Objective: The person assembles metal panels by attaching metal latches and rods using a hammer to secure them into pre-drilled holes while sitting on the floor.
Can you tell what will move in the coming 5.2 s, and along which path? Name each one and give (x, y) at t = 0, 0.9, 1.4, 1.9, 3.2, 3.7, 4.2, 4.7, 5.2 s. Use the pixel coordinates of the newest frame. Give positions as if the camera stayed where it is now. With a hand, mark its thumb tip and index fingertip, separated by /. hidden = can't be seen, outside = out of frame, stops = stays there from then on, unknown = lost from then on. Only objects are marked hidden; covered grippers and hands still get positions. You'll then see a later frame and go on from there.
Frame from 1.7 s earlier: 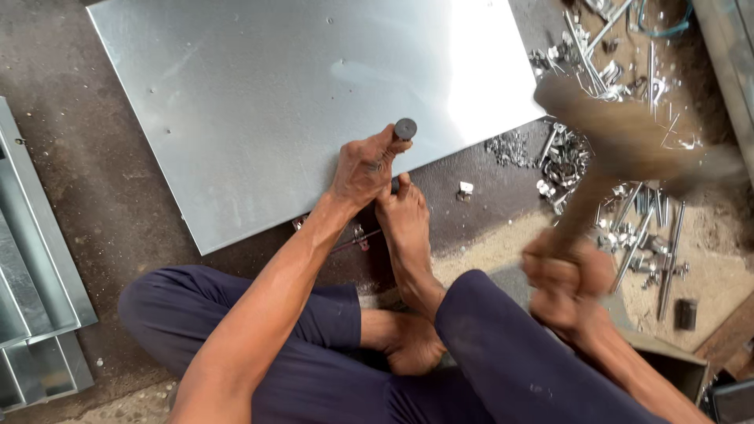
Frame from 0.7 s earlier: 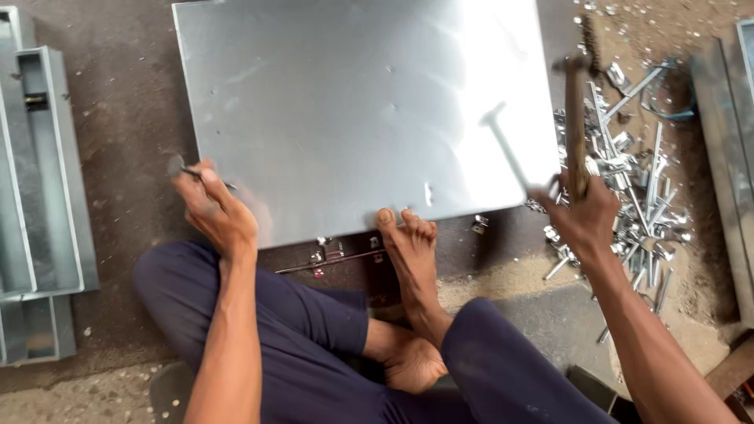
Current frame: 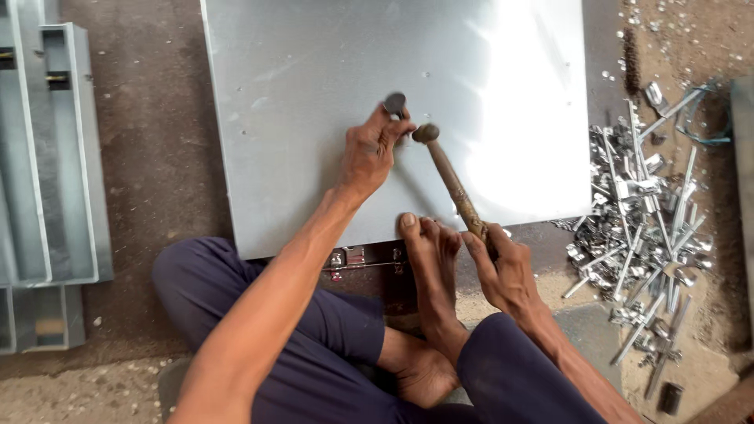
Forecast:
wooden-handled hammer: (454, 188) (510, 169) (542, 156) (529, 261) (496, 283) stops
steel hole punch: (399, 113) (391, 102) (433, 117) (378, 128) (398, 314) stops
steel rod with red latch hasp: (359, 264) (359, 264) (359, 264) (359, 264) (370, 276) (354, 274) (361, 270) (347, 266) (360, 256)
small shiny metal bracket: hidden hidden hidden hidden hidden (296, 276) (307, 275) (291, 272) (310, 264)
left hand: (407, 122)/(409, 118) (408, 117)/(417, 118) (435, 127)/(435, 120) (392, 141)/(394, 147) (345, 282)/(353, 267) (275, 300)/(295, 263) (309, 284)/(308, 262) (290, 277)/(296, 261) (317, 268)/(313, 251)
right hand: (470, 237)/(477, 242) (505, 235)/(506, 244) (539, 223)/(538, 248) (526, 310)/(528, 314) (550, 212)/(553, 210) (550, 213)/(549, 211) (546, 202)/(540, 199) (557, 194)/(558, 207) (549, 195)/(551, 196)

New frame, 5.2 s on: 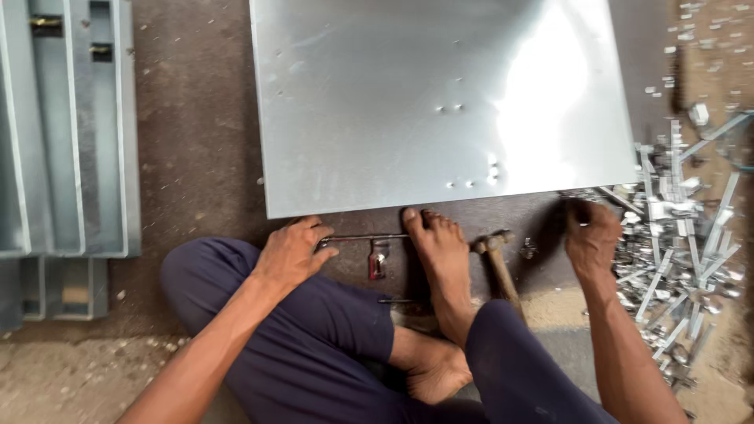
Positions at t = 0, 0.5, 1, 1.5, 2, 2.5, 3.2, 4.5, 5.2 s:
small shiny metal bracket: (322, 241) (323, 238) (324, 235) (349, 258) (443, 233) (469, 217) (480, 231) (470, 184) (515, 190)
left hand: (329, 246)/(327, 229) (345, 243)/(335, 214) (329, 244)/(318, 223) (343, 261)/(345, 250) (459, 247)/(457, 244) (480, 231)/(481, 227) (472, 241)/(470, 229) (460, 185)/(461, 179) (366, 245)/(359, 210)
right hand: (570, 201)/(572, 203) (584, 196)/(589, 195) (396, 248)/(377, 232) (427, 250)/(422, 232) (577, 204)/(575, 206) (490, 234)/(486, 227) (491, 227)/(485, 220) (489, 185)/(484, 179) (495, 194)/(501, 174)

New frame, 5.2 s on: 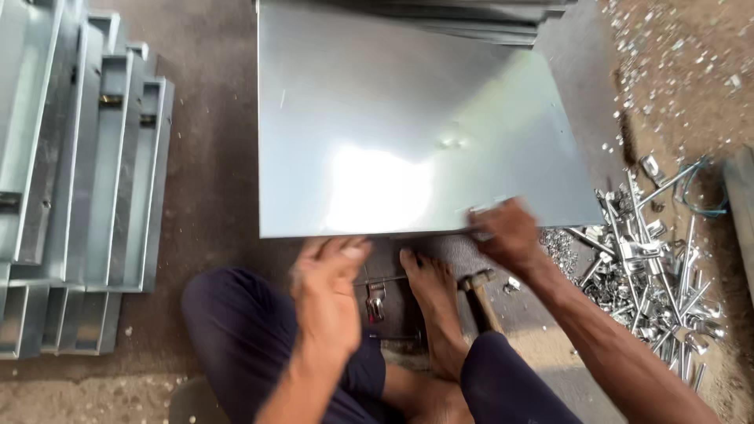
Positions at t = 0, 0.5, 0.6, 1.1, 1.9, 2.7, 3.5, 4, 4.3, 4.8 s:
galvanized sheet metal panel: (412, 135) (645, 97) (637, 99) (531, 151) (395, 109) (400, 132) (400, 129) (412, 133) (407, 135) (402, 127)
wooden-handled hammer: (484, 309) (484, 309) (484, 309) (484, 309) (484, 309) (484, 309) (515, 311) (491, 268) (504, 250) (481, 254)
left hand: (350, 255)/(344, 228) (496, 262)/(535, 295) (500, 257)/(546, 300) (405, 224)/(404, 214) (397, 174)/(402, 179) (419, 236)/(417, 236) (424, 238)/(414, 227) (426, 241)/(409, 218) (422, 240)/(408, 220) (421, 235)/(408, 213)
right hand: (461, 221)/(463, 202) (667, 201)/(718, 201) (676, 204)/(723, 209) (551, 207)/(544, 218) (419, 234)/(442, 190) (508, 233)/(518, 233) (541, 342)/(539, 346) (503, 312)/(498, 312) (505, 298)/(503, 311) (497, 302)/(503, 299)

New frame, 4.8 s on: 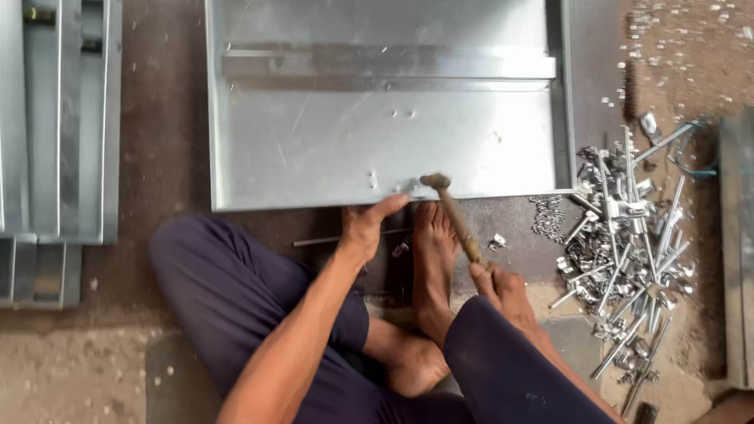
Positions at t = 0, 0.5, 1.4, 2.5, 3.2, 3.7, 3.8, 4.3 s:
galvanized sheet metal panel: (389, 85) (398, 100) (437, 91) (444, 95) (445, 81) stops
wooden-handled hammer: (462, 230) (511, 180) (480, 220) (647, 338) (545, 252) stops
small shiny metal bracket: (497, 241) (497, 241) (497, 241) (497, 241) (502, 239) (478, 214) stops
left hand: (404, 206)/(392, 182) (370, 197)/(378, 190) (410, 198)/(399, 178) (399, 201)/(386, 182) (495, 240)/(506, 234) (475, 224)/(478, 212) (472, 223)/(475, 209) (472, 221)/(471, 215)
right hand: (480, 277)/(487, 274) (490, 236)/(497, 247) (488, 280)/(485, 282) (482, 277)/(477, 287) (534, 246)/(539, 233) (541, 208)/(543, 187) (538, 217)/(536, 198) (530, 199)/(529, 192)

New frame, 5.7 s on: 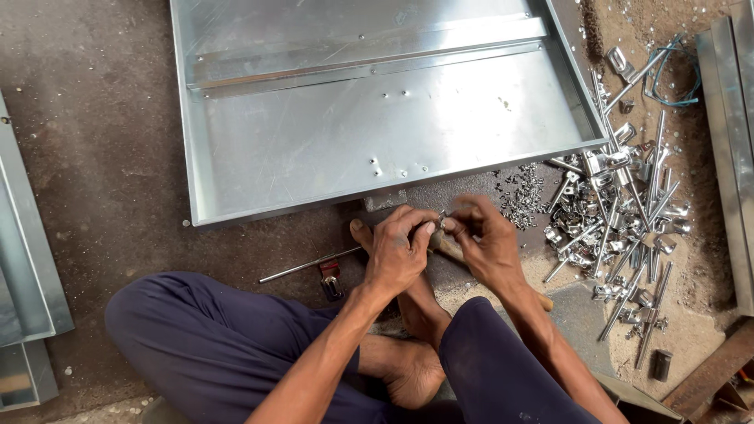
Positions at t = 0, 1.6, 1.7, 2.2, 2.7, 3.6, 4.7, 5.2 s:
galvanized sheet metal panel: (379, 73) outside outside (415, 112) (400, 120) (407, 120) (412, 129) (422, 122)
wooden-handled hammer: (471, 261) (471, 261) (471, 261) (471, 261) (471, 261) (502, 291) (455, 260) (498, 245)
small shiny metal bracket: hidden outside (474, 21) hidden hidden hidden hidden hidden
small shiny metal bracket: (438, 221) outside (388, 35) hidden hidden hidden hidden hidden
left hand: (434, 226)/(437, 216) outside (380, 17)/outside (393, 232)/(391, 227) (387, 216)/(387, 214) (385, 250)/(380, 230) (381, 246)/(377, 232) (375, 245)/(370, 227)
right hand: (448, 225)/(453, 202) outside (419, 61)/(422, 31) (445, 203)/(440, 207) (461, 211)/(463, 198) (527, 329)/(533, 321) (473, 283)/(483, 305) (484, 280)/(487, 274)

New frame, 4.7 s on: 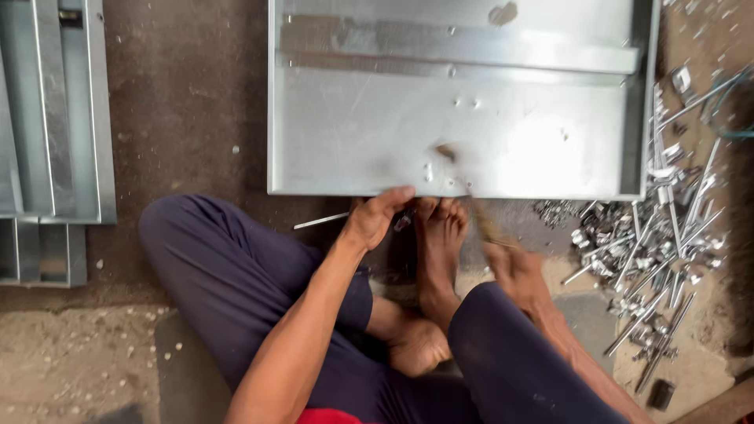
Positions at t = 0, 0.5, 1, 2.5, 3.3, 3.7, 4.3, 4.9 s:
galvanized sheet metal panel: (459, 77) (471, 70) (447, 55) (479, 46) (487, 40) (489, 30) (482, 27) (495, 11)
wooden-handled hammer: (481, 214) (533, 206) (520, 266) (508, 236) (499, 184) (648, 154) (514, 213) (560, 248)
left hand: (408, 190)/(405, 177) (401, 188)/(398, 171) (404, 186)/(408, 184) (327, 76)/(299, 97) (354, 121)/(315, 121) (350, 122)/(320, 115) (358, 115)/(316, 114) (362, 134)/(417, 88)
right hand: (493, 242)/(497, 266) (505, 241)/(509, 236) (529, 296)/(536, 297) (513, 275)/(534, 261) (520, 238)/(512, 258) (573, 256)/(542, 250) (528, 259)/(520, 271) (533, 235)/(547, 224)

